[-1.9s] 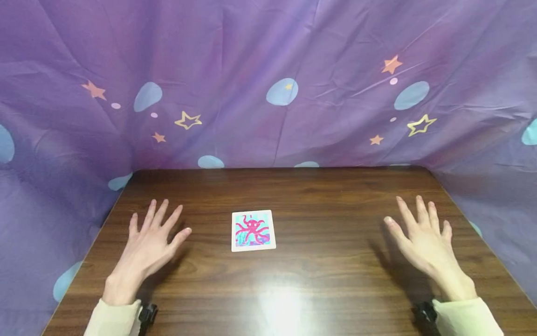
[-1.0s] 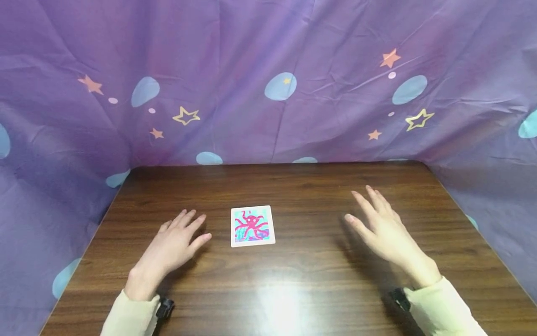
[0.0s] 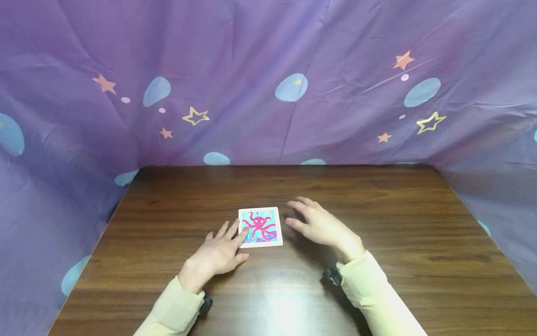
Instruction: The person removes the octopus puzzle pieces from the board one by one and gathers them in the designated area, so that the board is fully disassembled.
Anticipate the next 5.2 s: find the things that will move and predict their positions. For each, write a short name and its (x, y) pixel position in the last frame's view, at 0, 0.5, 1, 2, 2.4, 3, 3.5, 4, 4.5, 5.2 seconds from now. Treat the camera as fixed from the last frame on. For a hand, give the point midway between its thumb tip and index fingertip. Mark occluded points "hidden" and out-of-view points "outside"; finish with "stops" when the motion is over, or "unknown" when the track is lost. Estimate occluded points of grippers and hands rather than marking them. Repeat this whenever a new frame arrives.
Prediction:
right hand: (295, 210) (271, 212) (259, 216) stops

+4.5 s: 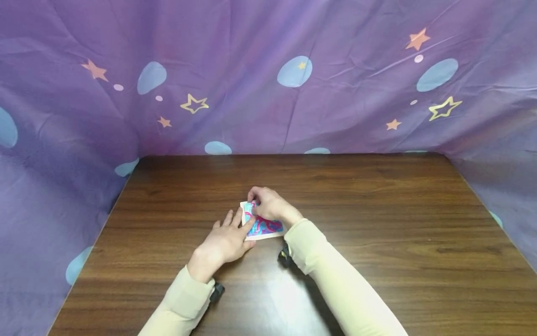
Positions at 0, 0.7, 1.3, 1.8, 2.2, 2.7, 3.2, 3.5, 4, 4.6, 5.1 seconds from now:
blue and pink corner puzzle piece: (249, 208) (249, 209) (294, 188) (326, 187) (327, 189) stops
left hand: (263, 228) (264, 228) (265, 221) (272, 228) (274, 229) (277, 232) stops
right hand: (260, 206) (261, 207) (303, 184) (334, 183) (336, 184) (335, 183) (335, 181) (330, 175) (300, 183) (277, 198) (270, 203)

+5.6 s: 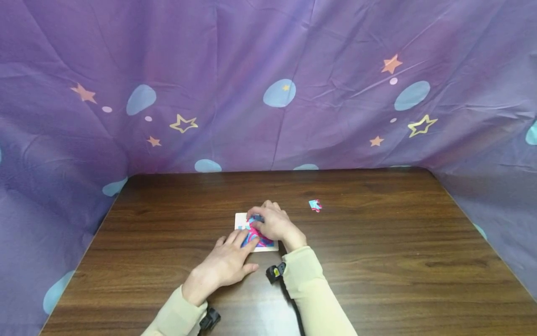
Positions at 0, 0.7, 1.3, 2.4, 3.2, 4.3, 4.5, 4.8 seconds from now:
blue and pink puzzle piece with octopus head: (255, 219) (255, 220) (255, 218) (292, 192) (350, 199) (345, 204) stops
right hand: (258, 220) (260, 220) (263, 217) (301, 192) (356, 197) (356, 190) (349, 188) (326, 189)

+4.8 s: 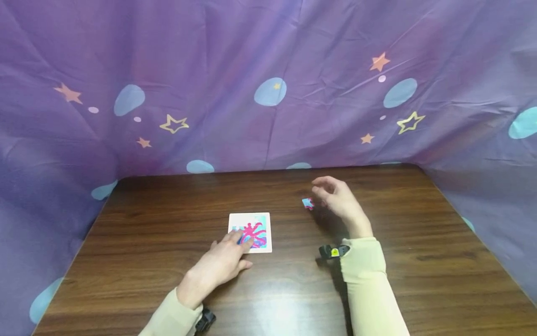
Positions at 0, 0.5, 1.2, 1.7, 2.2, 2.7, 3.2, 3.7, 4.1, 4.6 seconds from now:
right hand: (319, 187) (276, 211) (268, 219) (266, 222) (266, 224) (265, 225) (266, 225) (265, 224) (267, 223) (271, 223)

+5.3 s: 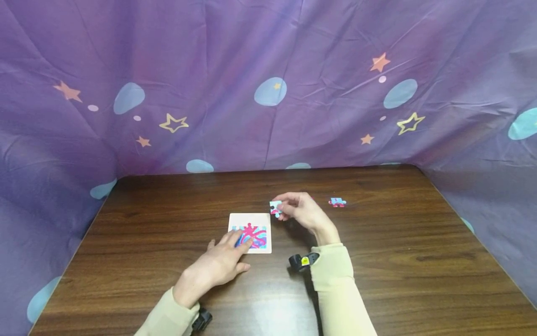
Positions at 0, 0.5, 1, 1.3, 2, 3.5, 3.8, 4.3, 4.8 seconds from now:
blue and pink corner puzzle piece: (276, 208) (296, 196) (325, 194) (343, 200) (365, 198) hidden (366, 202) stops
right hand: (283, 204) (304, 192) (332, 190) (349, 196) (372, 195) (354, 192) (322, 198) (278, 207) (256, 216)

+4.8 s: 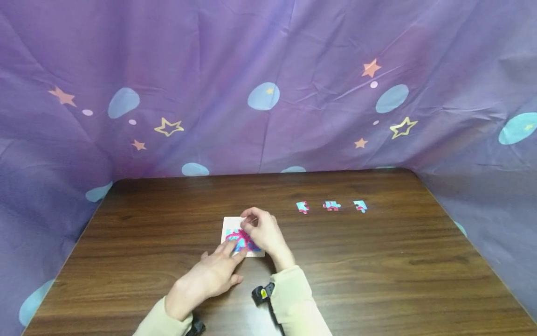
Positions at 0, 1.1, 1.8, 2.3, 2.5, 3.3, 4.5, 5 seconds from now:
blue edge puzzle piece with pink tentacle: (232, 234) (231, 234) (230, 234) (235, 222) (240, 220) (278, 208) (322, 219) (306, 227)
right hand: (250, 219) (243, 230) (240, 226) (247, 214) (252, 214) (289, 206) (332, 215) (315, 222)

